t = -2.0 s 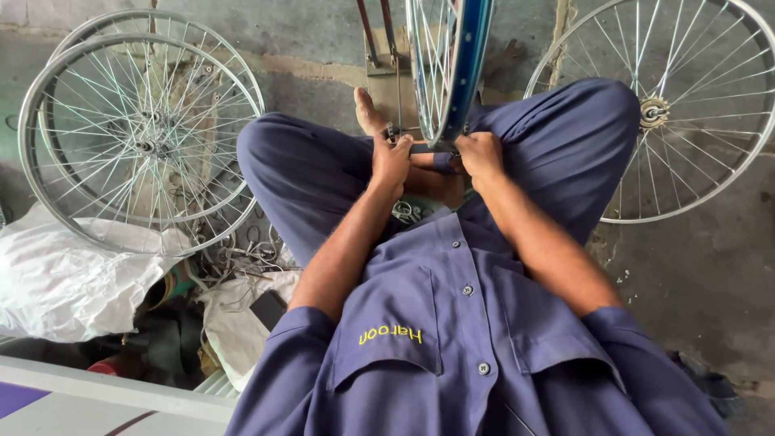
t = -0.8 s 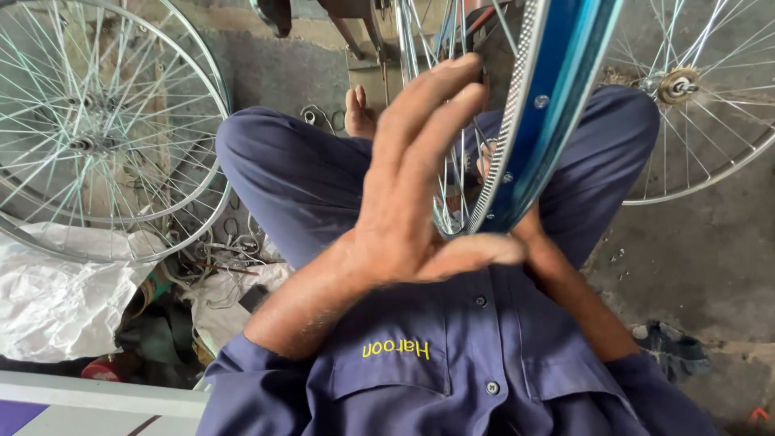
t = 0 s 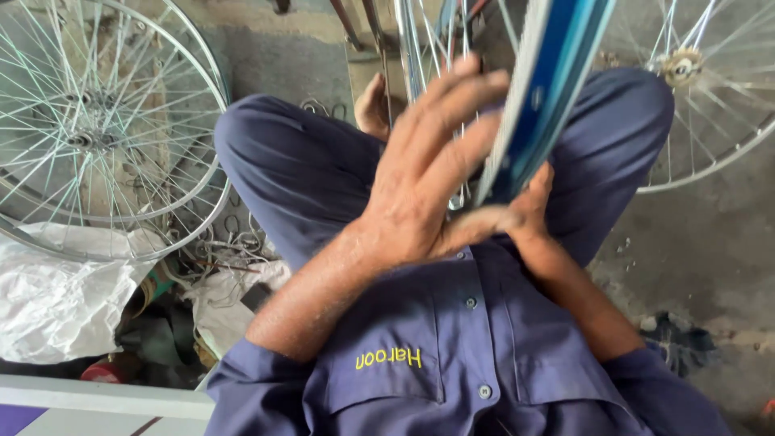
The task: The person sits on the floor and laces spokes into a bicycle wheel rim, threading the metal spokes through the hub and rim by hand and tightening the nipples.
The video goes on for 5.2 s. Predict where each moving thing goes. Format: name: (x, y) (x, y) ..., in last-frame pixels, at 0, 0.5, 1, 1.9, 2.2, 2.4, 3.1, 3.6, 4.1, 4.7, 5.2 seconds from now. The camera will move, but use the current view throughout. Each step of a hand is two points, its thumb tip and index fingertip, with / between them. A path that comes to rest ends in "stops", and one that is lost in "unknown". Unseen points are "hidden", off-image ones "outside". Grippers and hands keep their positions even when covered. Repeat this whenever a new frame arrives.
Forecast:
blue-rimmed spoked bicycle wheel: (503, 85) (539, 96) (527, 101) (389, 81) (408, 79) (402, 78) (531, 65) (532, 43) (523, 44) (505, 47) (508, 49)
small round metal spoke wrench: (509, 133) (481, 143) (475, 147) (510, 124) (511, 115) (515, 107) (486, 120) (466, 129) (460, 132) (454, 141) (451, 142)
left hand: (515, 226)/(497, 118) (422, 220)/(413, 177) (450, 240)/(433, 193) (425, 228)/(438, 196) (445, 238)/(428, 215) (442, 225)/(432, 212) (444, 129)/(424, 81) (451, 124)/(430, 71) (448, 119)/(423, 69) (446, 122)/(422, 70) (439, 125)/(416, 73)
right hand: (490, 160)/(500, 140) (472, 144)/(467, 133) (475, 146)/(457, 151) (486, 133)/(498, 122) (494, 122)/(503, 111) (495, 121)/(506, 105) (496, 133)/(485, 119) (463, 144)/(459, 116) (460, 146)/(460, 123) (462, 132)/(452, 122) (452, 133)/(444, 120)

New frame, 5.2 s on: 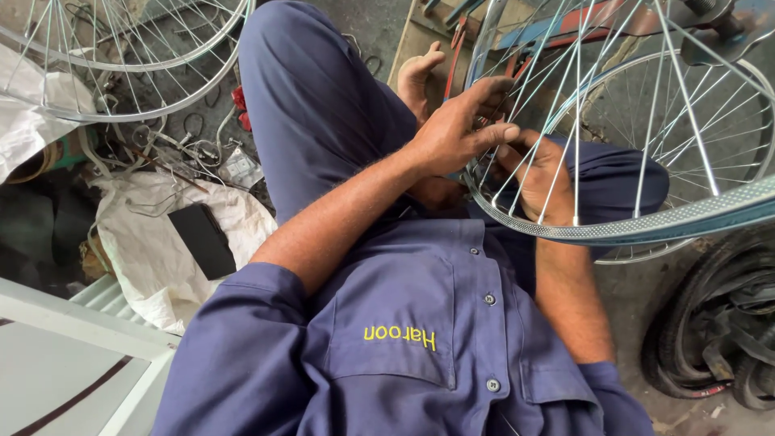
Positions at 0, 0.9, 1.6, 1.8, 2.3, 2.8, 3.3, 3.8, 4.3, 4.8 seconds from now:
blue-rimmed spoked bicycle wheel: (624, 103) (689, 20) (689, 20) (715, 101) (679, 107) (662, 106) (666, 115) (666, 108) (733, 93) (671, 133)
small round metal spoke wrench: (494, 155) hidden hidden (509, 157) (504, 183) (502, 142) (493, 155) (496, 158) (510, 190) (496, 155)
left hand: (515, 133)/(510, 78) (456, 248)/(465, 182) (489, 159)/(489, 120) (525, 142)/(510, 109) (536, 154)/(519, 109) (512, 132)/(517, 114) (508, 133)/(512, 116) (501, 162)/(494, 136) (493, 190)/(517, 180) (494, 168)/(502, 138)
right hand: (500, 148)/(498, 133) (485, 185)/(481, 174) (500, 175)/(503, 166) (487, 169)/(507, 161) (507, 193)/(503, 153) (506, 155)/(508, 138) (487, 166)/(492, 144) (500, 182)/(514, 160) (500, 237)/(521, 224) (496, 167)/(504, 139)

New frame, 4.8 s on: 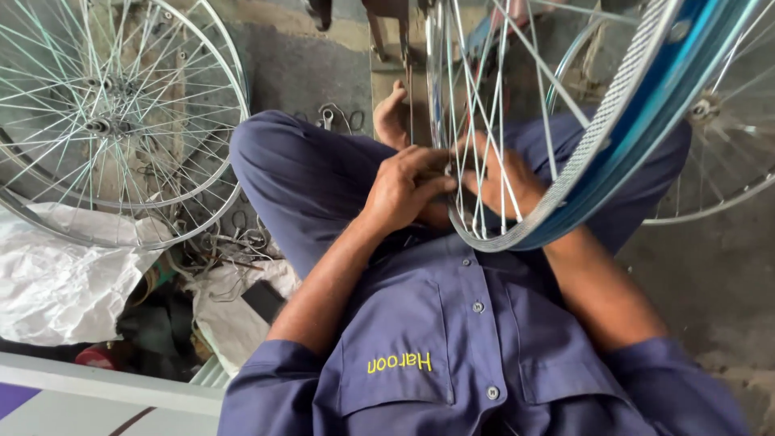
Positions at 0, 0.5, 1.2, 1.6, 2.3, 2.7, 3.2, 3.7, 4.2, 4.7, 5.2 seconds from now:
blue-rimmed spoked bicycle wheel: (569, 103) (588, 98) (558, 129) (538, 133) (510, 113) (512, 107) (515, 104) (499, 110) (525, 101) (506, 100) (512, 98)
small round metal spoke wrench: (453, 170) (455, 140) (484, 176) (478, 173) (466, 167) (466, 168) (470, 165) (474, 161) (478, 158) (464, 180) (456, 191)
left hand: (452, 185)/(448, 155) (499, 276)/(482, 229) (448, 231)/(446, 208) (440, 225)/(447, 207) (452, 151)/(427, 109) (459, 149)/(439, 105) (460, 154)/(441, 113) (467, 160)/(445, 119) (460, 149)/(432, 90) (458, 149)/(436, 93) (463, 157)/(440, 106)
right hand: (462, 178)/(457, 151) (457, 136)/(464, 125) (480, 180)/(479, 166) (469, 176)/(461, 171) (468, 174)/(465, 150) (462, 172)/(463, 153) (451, 165)/(458, 150) (461, 189)/(456, 160) (478, 163)/(468, 142) (469, 183)/(455, 163) (453, 195)/(456, 171)

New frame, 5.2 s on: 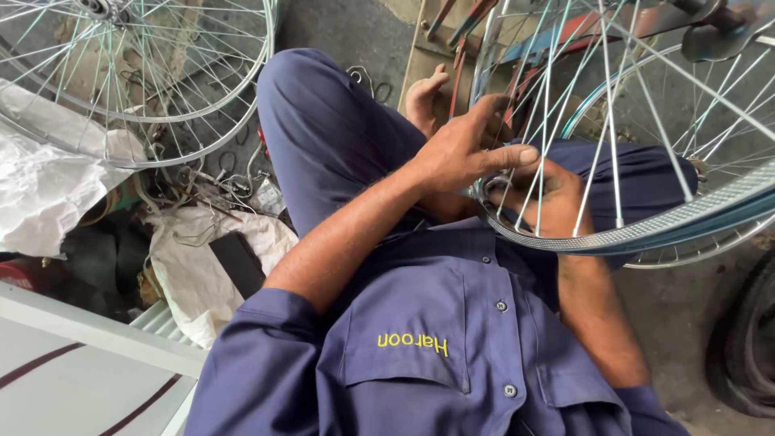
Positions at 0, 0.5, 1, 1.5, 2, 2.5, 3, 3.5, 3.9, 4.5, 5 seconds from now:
blue-rimmed spoked bicycle wheel: (624, 109) (620, 115) (624, 115) (626, 123) (616, 114) (611, 109) (612, 114) (622, 123) (614, 115) (665, 68) (665, 68)
small round metal spoke wrench: (496, 188) (497, 161) (498, 178) (505, 175) (503, 161) (495, 171) (493, 175) (491, 179) (490, 181) hidden hidden
left hand: (523, 156)/(505, 102) (500, 142)/(504, 120) (497, 188)/(507, 161) (496, 175)/(496, 146) (509, 143)/(503, 96) (514, 145)/(505, 100) (516, 149)/(503, 99) (515, 149)/(502, 101) (513, 158)/(505, 114) (447, 116)/(439, 90) (384, 157)/(363, 137)
right hand: (493, 191)/(502, 169) (496, 164)/(498, 148) (496, 209)/(507, 182) (503, 187)/(511, 169) (507, 160)/(511, 148) (506, 176)/(504, 153) (479, 173)/(490, 153) (494, 202)/(497, 191) (501, 186)/(509, 168) (543, 149)/(554, 134) (488, 121)/(493, 108)

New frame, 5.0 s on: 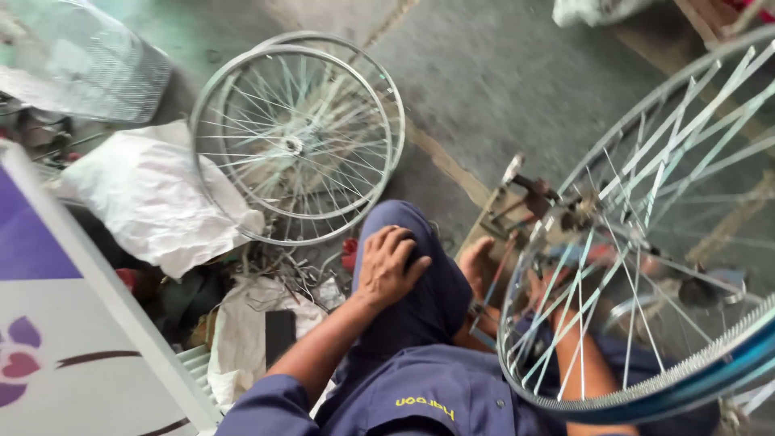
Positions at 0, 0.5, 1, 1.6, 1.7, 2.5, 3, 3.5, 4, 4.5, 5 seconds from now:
blue-rimmed spoked bicycle wheel: (642, 242) (642, 242) (642, 242) (625, 291) (625, 294) (626, 293) (640, 284) (646, 278) (642, 267) (637, 271) (643, 274)
small round metal spoke wrench: hidden hidden (577, 279) (578, 313) (574, 310) (568, 308) (556, 302) (527, 280) (527, 285) (527, 280) (524, 287)
left hand: (426, 262)/(413, 242) (422, 262)/(410, 241) (468, 271)/(465, 257) (495, 325)/(511, 308) (495, 322)/(507, 302) (517, 334)/(531, 320) (512, 288)/(518, 273) (538, 261)/(540, 250) (537, 272)/(540, 256) (528, 270)/(536, 255) (532, 274)/(538, 258)
right hand: (520, 254)/(526, 244) (517, 245)/(526, 238) (566, 289)/(560, 279) (575, 310)/(584, 310) (575, 306)/(583, 307) (570, 311)/(574, 312) (554, 305)/(558, 293) (531, 283)/(533, 266) (525, 296)/(529, 275) (530, 287)/(532, 269) (525, 292)/(536, 276)

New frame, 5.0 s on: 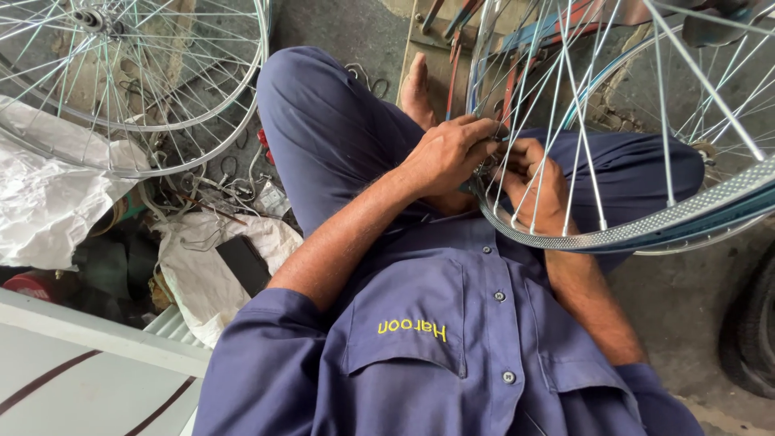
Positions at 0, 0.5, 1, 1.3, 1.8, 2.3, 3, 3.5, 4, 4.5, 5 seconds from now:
blue-rimmed spoked bicycle wheel: (624, 109) (635, 87) (633, 98) (616, 109) (621, 120) (618, 122) (623, 105) (591, 129) (592, 138) (592, 140) (587, 150)
small round metal spoke wrench: (490, 165) (498, 173) (496, 184) (500, 177) (483, 167) (483, 176) (495, 205) (479, 156) (474, 162) (498, 137) (524, 160)
left hand: (495, 150)/(499, 128) (503, 172)/(500, 145) (501, 199)/(503, 162) (500, 188)/(499, 159) (486, 172)/(490, 144) (487, 179)/(488, 154) (484, 213)/(512, 185) (481, 159)/(481, 126) (594, 265)/(584, 219) (581, 253)/(581, 210) (472, 208)/(478, 191)
right hand: (493, 169)/(502, 148) (506, 213)/(506, 198) (508, 224)/(513, 214) (506, 226)/(518, 214) (508, 239)/(530, 225) (504, 245)/(522, 226) (522, 254)/(541, 239) (483, 161)/(492, 142) (475, 160)/(477, 143) (507, 141)/(507, 125) (529, 159)/(528, 148)

